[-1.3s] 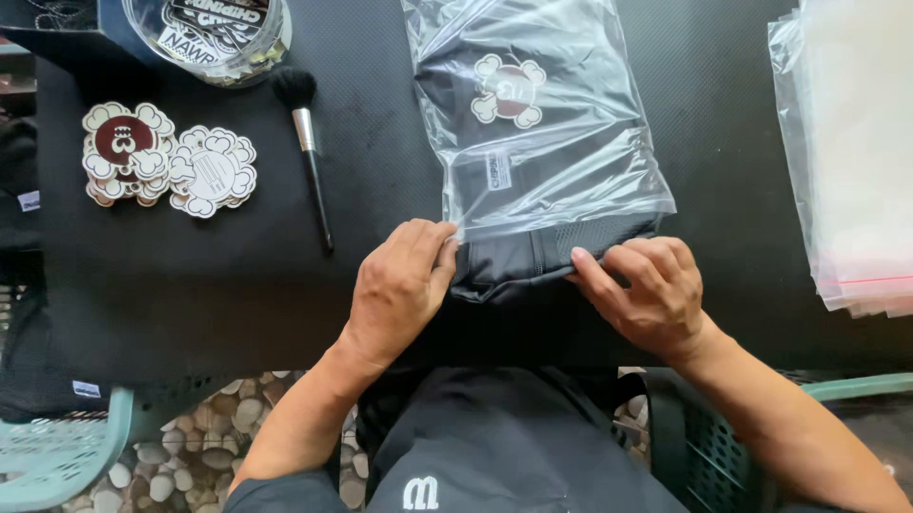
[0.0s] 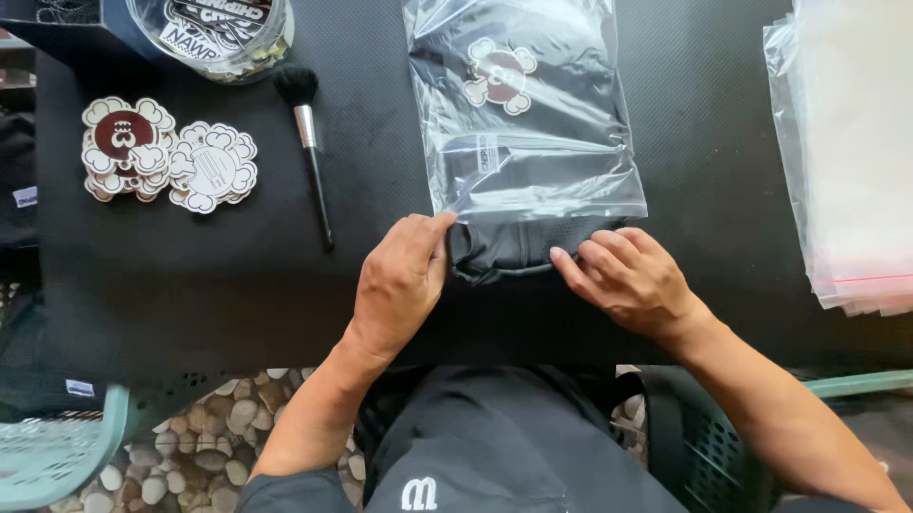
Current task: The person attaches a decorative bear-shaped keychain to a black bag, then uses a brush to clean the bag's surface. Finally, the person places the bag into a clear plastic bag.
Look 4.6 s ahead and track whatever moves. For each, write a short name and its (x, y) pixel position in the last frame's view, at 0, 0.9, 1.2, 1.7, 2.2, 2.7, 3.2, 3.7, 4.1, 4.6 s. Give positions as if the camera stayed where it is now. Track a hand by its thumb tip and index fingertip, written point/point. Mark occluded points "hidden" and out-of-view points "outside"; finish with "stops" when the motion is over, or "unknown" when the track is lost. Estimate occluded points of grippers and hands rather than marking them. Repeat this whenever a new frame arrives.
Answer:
clear plastic zip bag: (522, 97) (499, 90) (527, 106) (546, 125) (549, 119) (548, 112) (545, 108) stops
folded black fabric item with tag: (528, 137) (508, 121) (530, 125) (546, 128) (550, 125) (552, 118) (546, 95) (537, 87) (541, 94) (542, 93)
left hand: (438, 234)/(453, 218) (490, 265)/(475, 218) (478, 261)/(469, 222) (466, 249)/(461, 226) (484, 258)/(476, 230) (450, 243)/(451, 221) (450, 246)/(454, 235) (469, 229)/(477, 195) (453, 222)/(460, 217) (455, 230)/(459, 218)
right hand: (579, 260)/(559, 255) (630, 162)/(626, 169) (630, 211)/(631, 223) (609, 272)/(629, 288) (535, 261)/(540, 213) (543, 253)/(543, 219) (547, 214)/(554, 179) (525, 225)/(520, 207) (578, 244)/(571, 227) (626, 1)/outside

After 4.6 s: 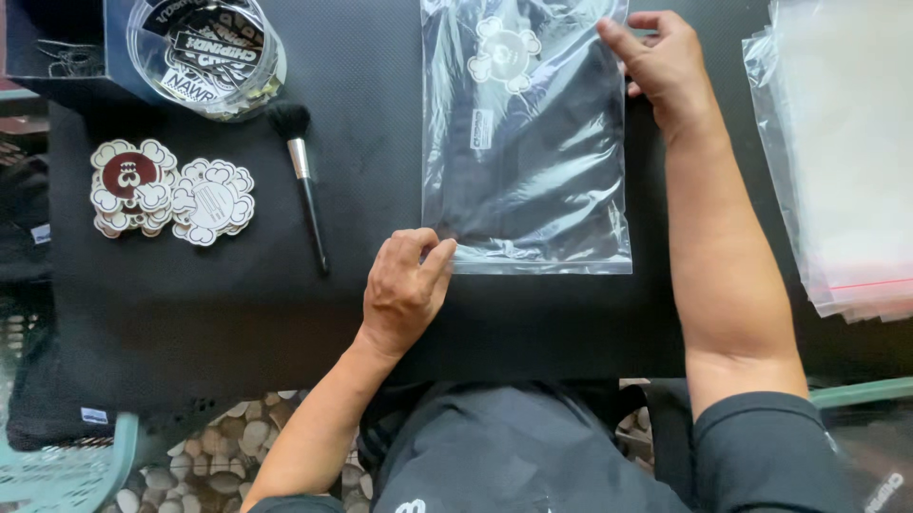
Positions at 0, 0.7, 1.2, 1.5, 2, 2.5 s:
clear plastic zip bag: (525, 125) (533, 133) (529, 125) (528, 128) (531, 136) (535, 142)
left hand: (445, 253)/(448, 242) (449, 249)/(459, 241) (450, 247)/(462, 243) (444, 257)/(460, 243) (432, 249)/(419, 259) (441, 251)/(433, 268)
right hand: (603, 24)/(626, 21) (612, 26)/(632, 16) (619, 8)/(636, 16) (642, 19)/(657, 38) (647, 235)/(651, 265) (629, 247)/(638, 273)

